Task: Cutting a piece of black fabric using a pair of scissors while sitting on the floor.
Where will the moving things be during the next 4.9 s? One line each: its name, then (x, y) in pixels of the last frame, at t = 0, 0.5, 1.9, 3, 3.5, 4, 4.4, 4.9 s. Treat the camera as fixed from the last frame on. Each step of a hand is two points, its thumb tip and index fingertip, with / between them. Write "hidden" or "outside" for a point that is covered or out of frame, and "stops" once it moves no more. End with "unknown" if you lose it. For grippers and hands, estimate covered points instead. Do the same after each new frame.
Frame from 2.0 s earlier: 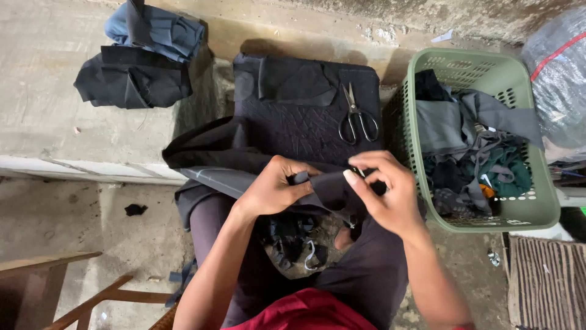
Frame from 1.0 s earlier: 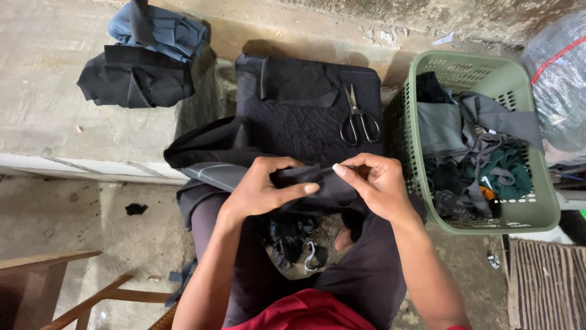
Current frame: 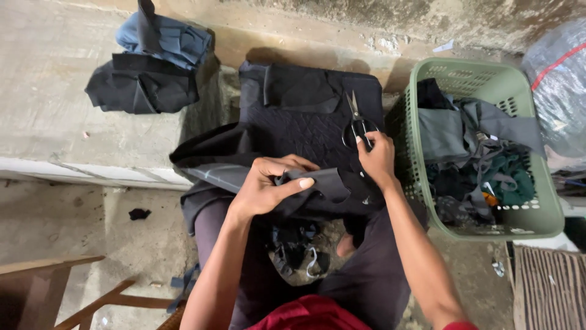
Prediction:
small tapered black fabric strip: (331, 184) (325, 163) (331, 193) (336, 198) (335, 195) (333, 196) (332, 204) (332, 203)
left hand: (314, 184)/(305, 194) (304, 165)/(295, 181) (313, 186)/(318, 181) (300, 170)/(272, 198) (304, 165)/(275, 194) (315, 182)/(312, 184) (319, 186)/(319, 184) (315, 185)/(320, 185)
right hand: (359, 140)/(366, 136) (335, 179)/(346, 160) (337, 184)/(342, 178) (346, 178)/(352, 172) (344, 174)/(352, 161) (342, 176)/(348, 162) (322, 186)/(330, 161) (327, 180)/(331, 161)

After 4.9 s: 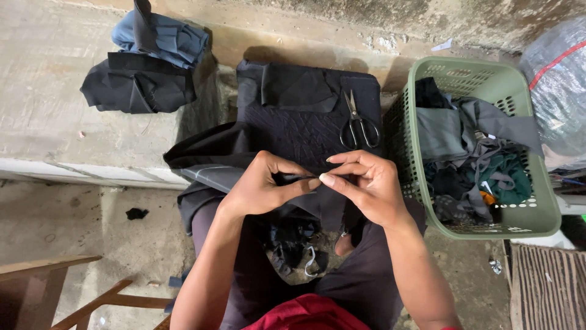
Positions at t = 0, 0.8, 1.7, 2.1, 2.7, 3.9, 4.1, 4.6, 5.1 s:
black-handled scissors: (356, 122) (356, 122) (354, 121) (359, 130) (409, 140) (379, 201) (376, 199) (372, 200) (370, 199)
small tapered black fabric strip: (331, 204) (332, 203) (325, 204) (322, 202) (316, 201) (320, 210) (319, 214) stops
left hand: (314, 185)/(319, 185) (317, 178)/(322, 181) (307, 186)/(311, 190) (302, 184)/(306, 187) (296, 184)/(300, 184) (310, 195)/(315, 194) (316, 201)/(317, 196) stops
right hand: (325, 180)/(329, 161) (334, 176)/(334, 158) (345, 132)/(368, 114) (348, 137)/(371, 122) (419, 145)/(391, 133) (406, 200)/(368, 218) (404, 197)/(369, 215) (402, 199)/(368, 215) (393, 198)/(362, 215)

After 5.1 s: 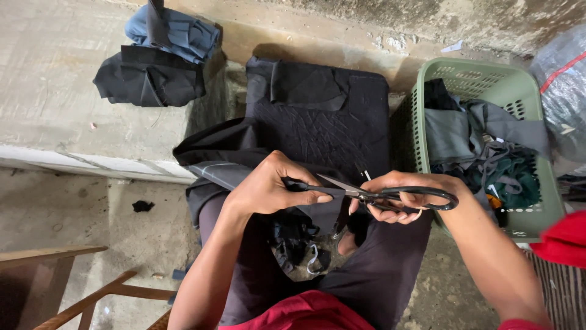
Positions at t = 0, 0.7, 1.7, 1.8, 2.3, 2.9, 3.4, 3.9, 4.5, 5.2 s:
black-handled scissors: (380, 196) (376, 193) (375, 192) (375, 192) (374, 192) (372, 191) (371, 192) (373, 192) (389, 169) (371, 125)
small tapered black fabric strip: (326, 211) (323, 212) (322, 211) (322, 211) (323, 210) (322, 211) (322, 211) (323, 211) (322, 202) (318, 188)
left hand: (328, 199)/(328, 196) (331, 199)/(331, 197) (331, 196)/(330, 196) (331, 196)/(330, 195) (330, 197)/(332, 195) (330, 195)/(330, 196) (331, 196)/(333, 195) (329, 196)/(332, 195) (327, 185)/(328, 184) (317, 164)/(314, 160)
right hand: (404, 196)/(370, 213) (401, 191)/(373, 212) (382, 199)/(358, 207) (380, 199)/(356, 206) (381, 207)/(357, 206) (381, 204)/(353, 201) (378, 204)/(355, 199) (387, 208)/(357, 199) (384, 188)/(371, 178) (364, 130)/(375, 129)

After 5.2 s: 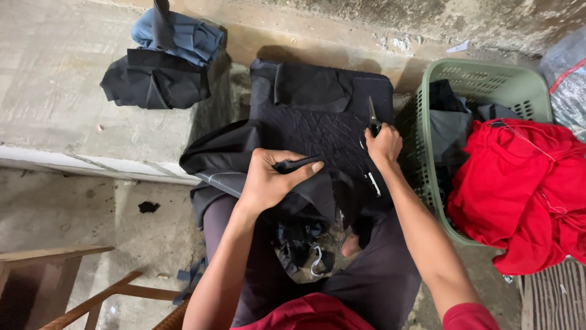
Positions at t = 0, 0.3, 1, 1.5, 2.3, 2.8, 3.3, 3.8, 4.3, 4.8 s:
large black fabric with chalk lines: (235, 166) (235, 166) (236, 169) (239, 171) (241, 175) (239, 177) (240, 175) (241, 175) (242, 176) (240, 170)
small tapered black fabric strip: (320, 191) (322, 188) (332, 184) (361, 145) (393, 107) (406, 103) (404, 108) (398, 156) (414, 148) (424, 129)
left hand: (320, 166)/(317, 163) (321, 164)/(318, 160) (334, 165)/(329, 156) (319, 136)/(314, 130) (336, 159)/(346, 155) (321, 178)/(332, 192) (328, 189)/(317, 219) (318, 195)/(293, 230) (318, 206)/(290, 240) (334, 226)/(320, 199)
right hand: (368, 131)/(380, 130) (368, 129)/(377, 132) (337, 153)/(338, 153) (393, 118)/(390, 120) (444, 86)/(436, 93) (453, 90)/(447, 97) (451, 94)/(444, 101) (454, 95)/(444, 104) (459, 87)/(448, 96) (447, 93)/(447, 103)

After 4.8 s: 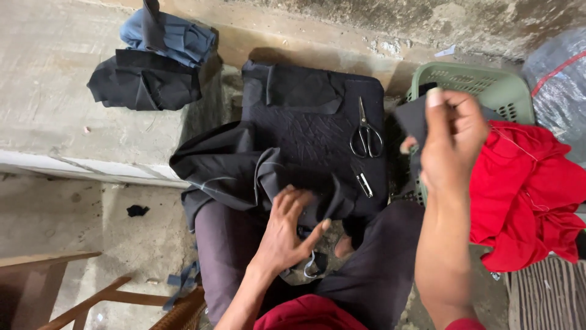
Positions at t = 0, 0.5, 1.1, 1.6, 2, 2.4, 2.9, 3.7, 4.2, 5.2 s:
small tapered black fabric strip: (414, 128) (343, 153) (342, 153) (335, 180) (332, 172) (326, 167) (326, 170) (318, 172) (327, 185) (345, 210)
left hand: (327, 225)/(314, 198) (344, 171)/(315, 162) (347, 177)/(349, 164) (337, 188)/(323, 156) (336, 186)/(307, 144) (346, 192)/(301, 136) (339, 197)/(300, 142) (330, 197)/(284, 138) (328, 193)/(325, 188) (332, 191)/(337, 211)
right hand: (436, 92)/(436, 103) (364, 133)/(366, 135) (368, 143)/(362, 139) (359, 179)/(356, 183) (375, 183)/(368, 192) (367, 188)/(362, 197) (398, 165)/(384, 178) (387, 166)/(376, 177) (379, 160)/(367, 169) (379, 163)/(366, 171)

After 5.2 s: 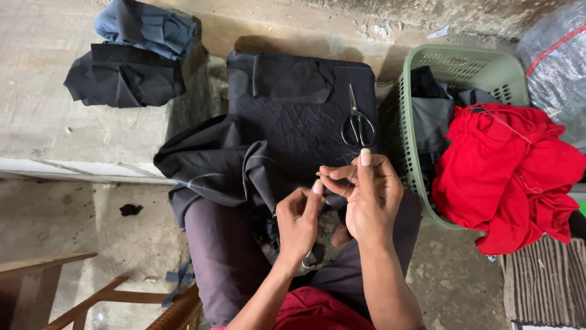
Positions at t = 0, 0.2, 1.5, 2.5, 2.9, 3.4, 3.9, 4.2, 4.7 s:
small tapered black fabric strip: (335, 204) (336, 206) (338, 181) (319, 169) (310, 164) (308, 171) (306, 175) (285, 170) (289, 166)
left hand: (322, 184)/(328, 204) (329, 189)/(335, 211) (348, 204)/(344, 180) (327, 194)/(306, 153) (320, 183)/(295, 148) (324, 194)/(298, 155) (310, 191)/(278, 154) (293, 183)/(256, 152) (305, 187)/(266, 151)
right hand: (367, 155)/(354, 164) (367, 155)/(354, 165) (398, 146)/(386, 155) (419, 147)/(403, 157) (390, 162)/(376, 174) (401, 141)/(386, 150) (418, 127)/(402, 135) (436, 128)/(419, 137) (340, 205)/(328, 182)

